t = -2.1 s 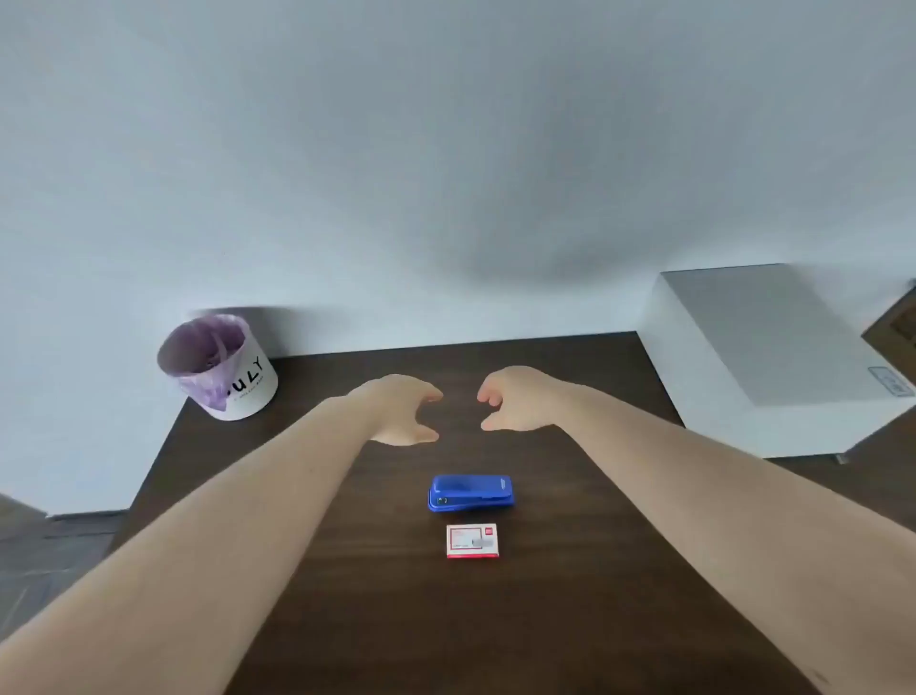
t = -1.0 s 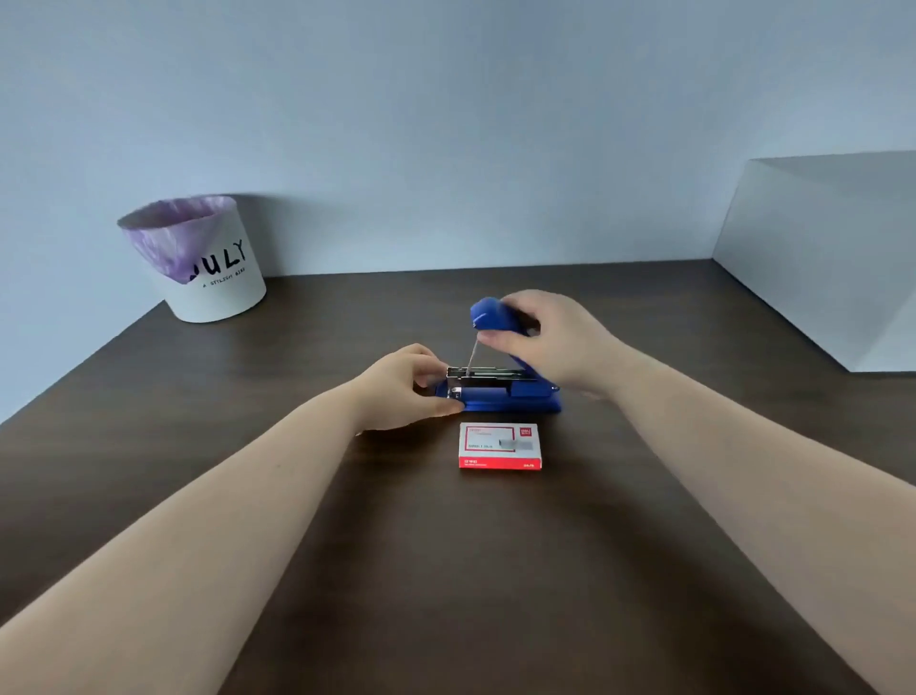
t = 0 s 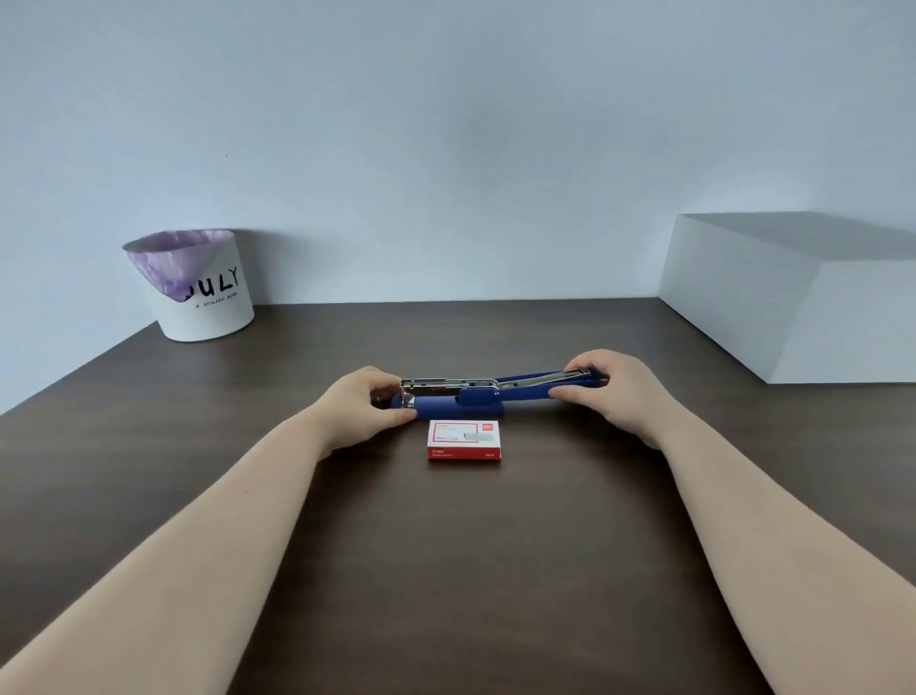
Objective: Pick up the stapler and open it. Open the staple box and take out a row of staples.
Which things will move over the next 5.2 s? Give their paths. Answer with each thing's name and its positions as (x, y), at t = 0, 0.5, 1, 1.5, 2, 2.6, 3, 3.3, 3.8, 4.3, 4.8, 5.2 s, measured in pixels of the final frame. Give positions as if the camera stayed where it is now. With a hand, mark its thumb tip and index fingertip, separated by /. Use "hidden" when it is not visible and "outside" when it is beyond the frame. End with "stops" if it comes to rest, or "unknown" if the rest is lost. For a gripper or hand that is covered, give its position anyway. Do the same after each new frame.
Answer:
row of silver staples: hidden hidden hidden hidden hidden (507, 450) hidden hidden hidden (501, 404) (506, 402) (494, 409)
left hand: (416, 413)/(415, 402) (424, 411)/(415, 369) (485, 468)/(474, 412) (470, 450)/(462, 413) (467, 453)/(458, 417) (448, 464)/(434, 431) (449, 451)/(438, 409) (450, 449)/(434, 411) (451, 451)/(433, 414) (450, 451)/(431, 416) (460, 456)/(442, 421) (465, 460)/(450, 423)
right hand: (552, 389)/(562, 379) (543, 401)/(546, 377) (497, 457)/(490, 414) (488, 454)/(488, 432) (492, 450)/(494, 434) (521, 457)/(512, 421) (514, 462)/(517, 413) (507, 427)/(505, 421) (508, 434)/(510, 441) (509, 401)/(514, 407) (519, 401)/(521, 408) (507, 409)/(507, 415)

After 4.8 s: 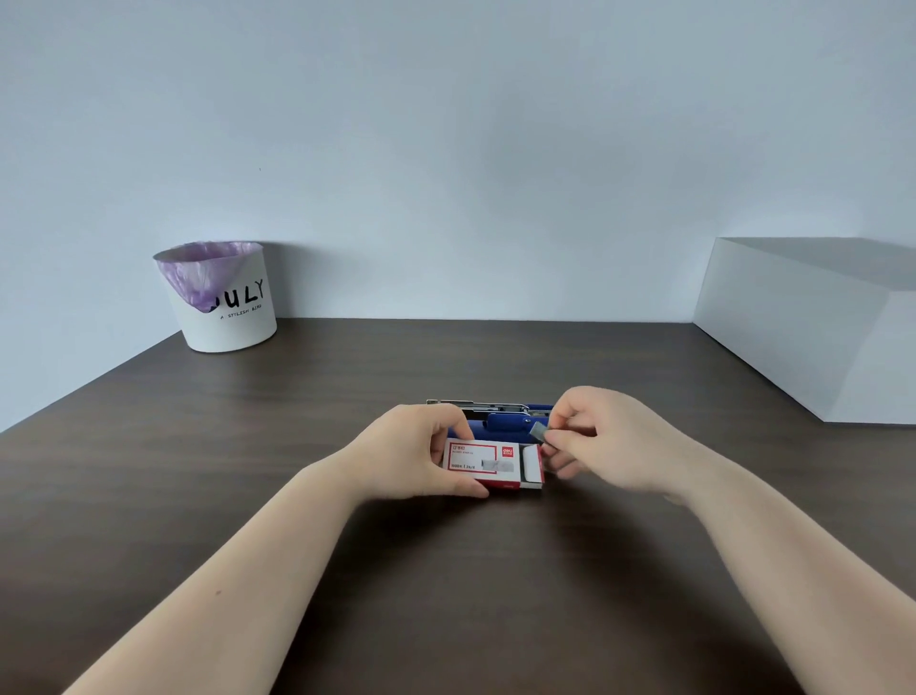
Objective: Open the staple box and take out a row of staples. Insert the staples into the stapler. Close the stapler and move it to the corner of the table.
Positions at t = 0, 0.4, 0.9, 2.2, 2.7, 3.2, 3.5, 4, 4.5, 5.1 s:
blue stapler: (507, 421) (507, 421) (507, 421) (478, 427) (473, 426) (472, 427) (463, 428) (487, 422) (501, 423) (490, 421)
row of silver staples: (538, 431) (526, 438) (540, 407) (471, 399) (456, 406) hidden hidden hidden hidden hidden
left hand: (487, 489)/(469, 448) (493, 493)/(477, 451) (497, 493)/(483, 454) (432, 432)/(433, 404) stops
right hand: (553, 431)/(555, 439) (539, 439)/(540, 446) (549, 414)/(545, 400) (473, 399)/(462, 385) (468, 399)/(457, 400) (489, 399)/(489, 421) (476, 399)/(485, 424) (504, 423)/(513, 402) (553, 442)/(543, 415) (495, 367)/(479, 322)

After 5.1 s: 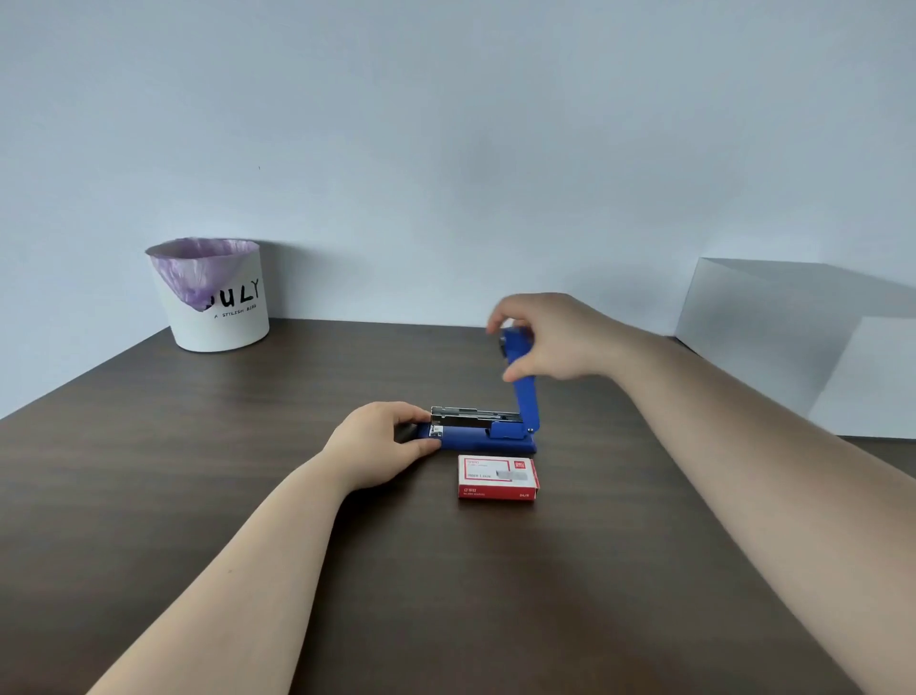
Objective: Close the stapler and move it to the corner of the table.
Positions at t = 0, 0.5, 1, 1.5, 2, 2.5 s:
blue stapler: (495, 428) (472, 424) (496, 417) (631, 385) (693, 356) (691, 335)
left hand: (435, 438)/(430, 414) (436, 438)/(434, 416) (447, 371)/(439, 360) (591, 353)/(583, 364) (639, 373)/(629, 380) (643, 373)/(636, 379)
right hand: (504, 376)/(488, 332) (463, 432)/(452, 385) (529, 423)/(536, 417) (658, 395)/(667, 402) (720, 369)/(725, 366) (714, 351)/(707, 340)

